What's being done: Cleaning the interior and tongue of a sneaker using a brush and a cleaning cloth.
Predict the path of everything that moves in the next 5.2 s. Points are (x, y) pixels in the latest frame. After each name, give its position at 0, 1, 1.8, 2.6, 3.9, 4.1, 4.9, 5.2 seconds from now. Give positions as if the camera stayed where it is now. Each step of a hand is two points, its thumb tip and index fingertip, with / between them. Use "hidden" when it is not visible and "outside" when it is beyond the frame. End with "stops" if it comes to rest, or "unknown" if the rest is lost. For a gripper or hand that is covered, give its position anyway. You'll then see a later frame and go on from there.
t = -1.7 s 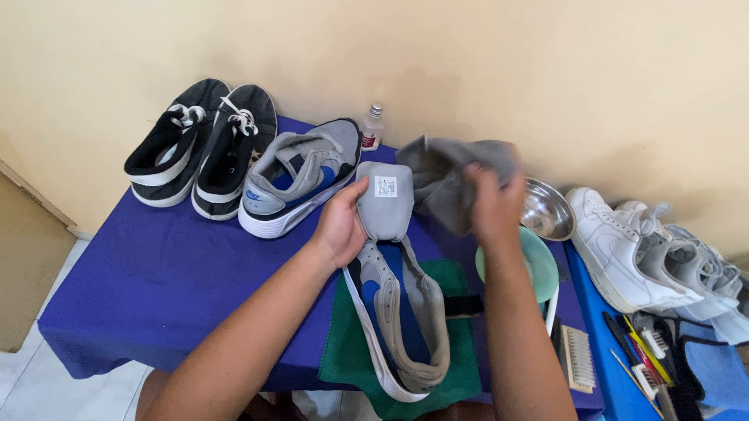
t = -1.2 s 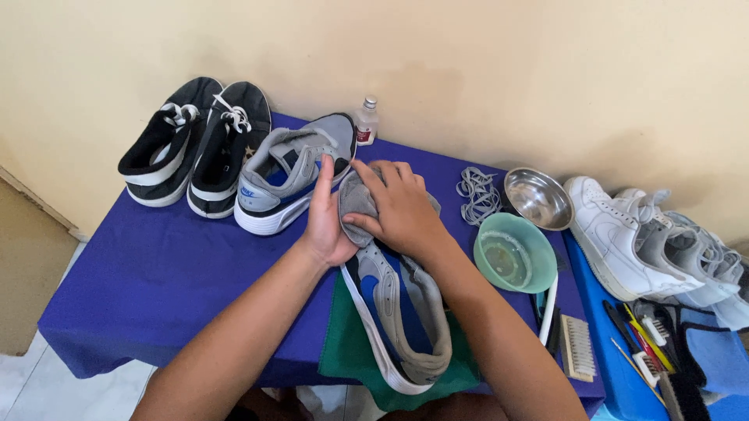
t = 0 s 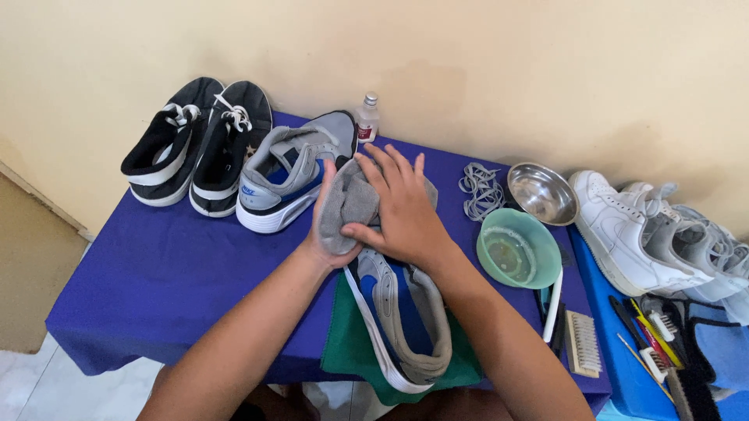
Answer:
gray and blue sneaker: (392, 295) (397, 292) (396, 293) (396, 293) (371, 351) (370, 350) (373, 271) (375, 272)
gray cleaning cloth: (360, 205) (443, 161) (440, 164) (435, 176) stops
left hand: (325, 154)/(384, 154) (400, 209)/(407, 199) (396, 202)/(406, 190) (394, 203)/(386, 172) (394, 325)/(397, 317) (398, 317)/(411, 282) (411, 259)/(358, 198) (391, 257)/(364, 194)
right hand: (336, 230)/(356, 152) (471, 133)/(480, 146) (458, 116)/(467, 126) (424, 295)/(431, 243) (392, 311)/(386, 295) (403, 285)/(397, 273) (392, 267)/(402, 225) (402, 284)/(417, 253)

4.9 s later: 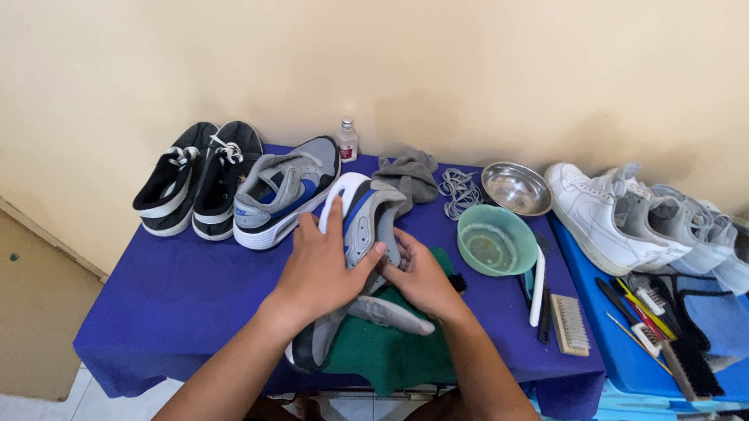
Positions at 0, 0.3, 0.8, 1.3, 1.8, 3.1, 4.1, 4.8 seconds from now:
gray and blue sneaker: (355, 267) (355, 267) (356, 269) (358, 276) (356, 277) (350, 282) (359, 283) (353, 285)
black-bristled wooden block brush: (455, 282) (450, 281) (439, 281) (433, 284) (416, 220) (423, 220) stops
white long-handled brush: (538, 287) (538, 287) (538, 287) (538, 287) (538, 287) (536, 277) (507, 250) (511, 247)
left hand: (380, 247)/(333, 202) (368, 250)/(340, 199) (366, 271)/(362, 192) (371, 275)/(365, 192) (366, 273)/(358, 190) (369, 271)/(355, 201) (376, 280)/(365, 204) (380, 270)/(370, 209)
right hand: (373, 262)/(381, 225) (380, 273)/(390, 244) (401, 299)/(396, 282) (434, 303)/(435, 272) (427, 235)/(431, 216) (541, 268)/(549, 263) (528, 257)/(521, 249) (531, 259)/(528, 247)

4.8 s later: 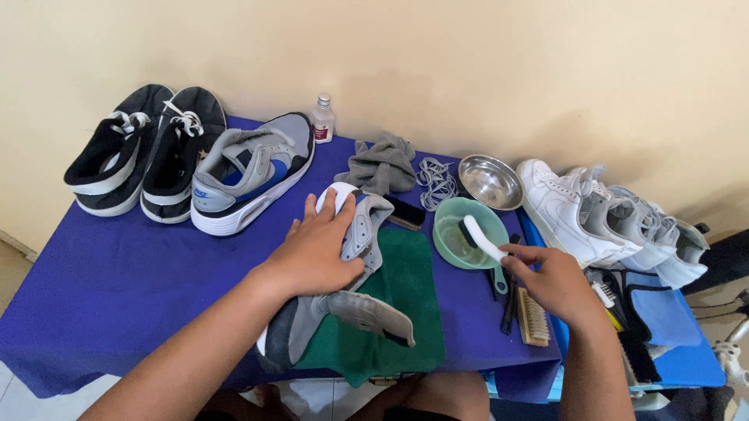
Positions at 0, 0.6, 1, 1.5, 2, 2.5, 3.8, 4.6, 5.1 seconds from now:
gray and blue sneaker: (328, 278) (336, 282) (344, 288) (347, 297) (347, 295) (345, 295) stops
white long-handled brush: (486, 242) (445, 263) (424, 283) (430, 281) (418, 308) (401, 319) (409, 318) stops
left hand: (358, 263)/(349, 197) (367, 282)/(369, 208) (375, 302)/(388, 227) (359, 321)/(389, 243) (378, 301)/(398, 248) (369, 293)/(396, 249) (371, 304)/(400, 256) stops
right hand: (506, 255)/(502, 243) (469, 284)/(456, 269) (428, 294)/(427, 279) (440, 275)/(436, 279) (427, 299)/(415, 300) (405, 307)/(387, 315) (420, 317)/(406, 322) (425, 325)/(413, 333) (422, 320)/(410, 332)

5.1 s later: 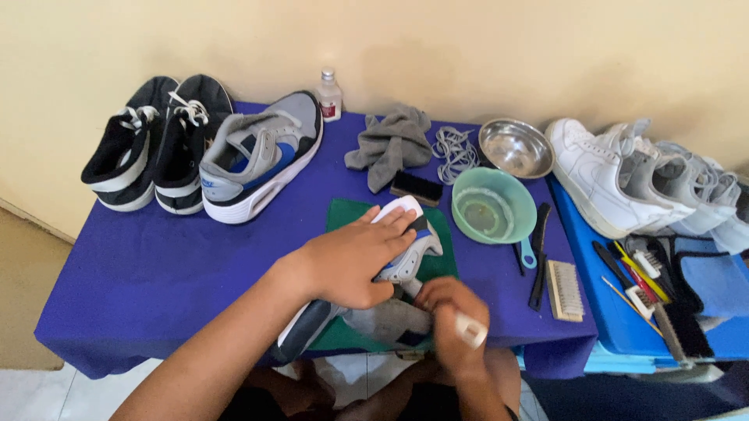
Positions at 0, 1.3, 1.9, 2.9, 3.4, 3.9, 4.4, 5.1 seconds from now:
white long-handled brush: (424, 296) (428, 313) (416, 307) (449, 271) (434, 302) (442, 285) (437, 279) (437, 271)
right hand: (440, 300)/(428, 313) (428, 313)/(422, 329) (440, 317)/(435, 331) (469, 283)/(465, 297) (460, 316)/(462, 328) (461, 299)/(462, 307) (453, 291)/(450, 308) (448, 291)/(437, 302)

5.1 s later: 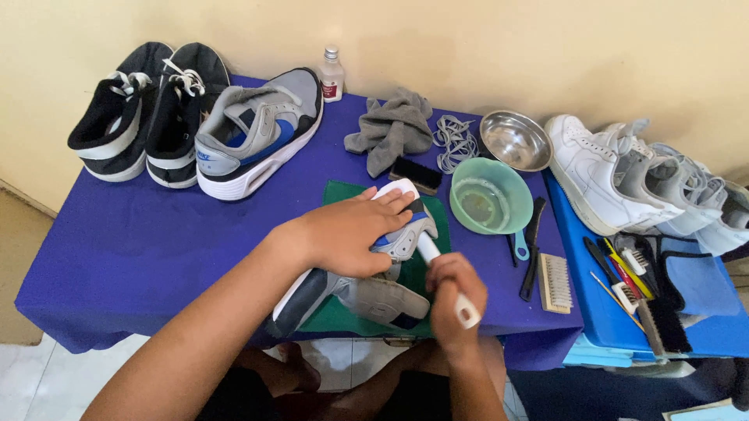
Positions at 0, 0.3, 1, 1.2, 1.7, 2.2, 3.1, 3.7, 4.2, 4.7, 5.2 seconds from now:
white long-handled brush: (434, 258) (433, 254) (430, 256) (439, 265) (426, 262) (424, 258) (425, 256) (424, 282) (443, 264) (437, 284) (422, 278)
right hand: (444, 278)/(433, 289) (445, 272)/(437, 287) (421, 282)/(421, 288) (435, 296)/(430, 302) (416, 288)/(412, 294) (412, 278)/(409, 288) (421, 275)/(416, 283) (443, 295)/(445, 315) (458, 268)/(462, 283) (444, 311)/(434, 279) (435, 302)/(424, 278)

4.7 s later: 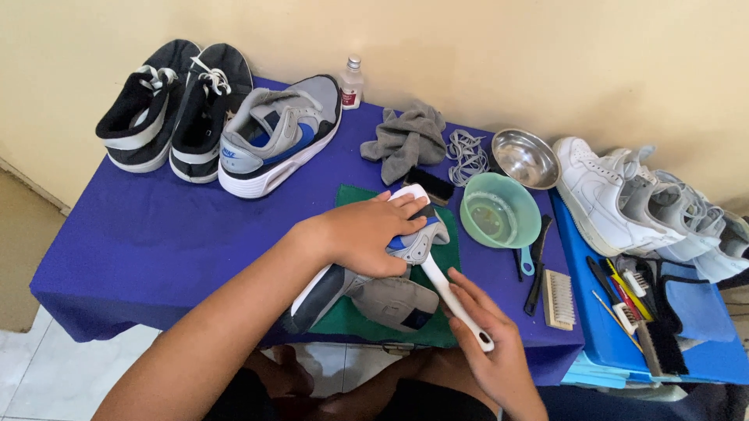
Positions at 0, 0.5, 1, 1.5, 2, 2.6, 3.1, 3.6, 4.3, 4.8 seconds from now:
white long-handled brush: (447, 292) (431, 286) (436, 271) (441, 270) (440, 288) (438, 289) (446, 275) (457, 266) (438, 285) (437, 283)
right hand: (453, 319)/(444, 287) (442, 310)/(432, 286) (439, 284)/(434, 265) (450, 286)/(445, 270) (444, 305)/(441, 278) (443, 304)/(441, 293) (443, 291)/(445, 272) (459, 284)/(464, 262) (447, 306)/(443, 283) (443, 301)/(441, 280)

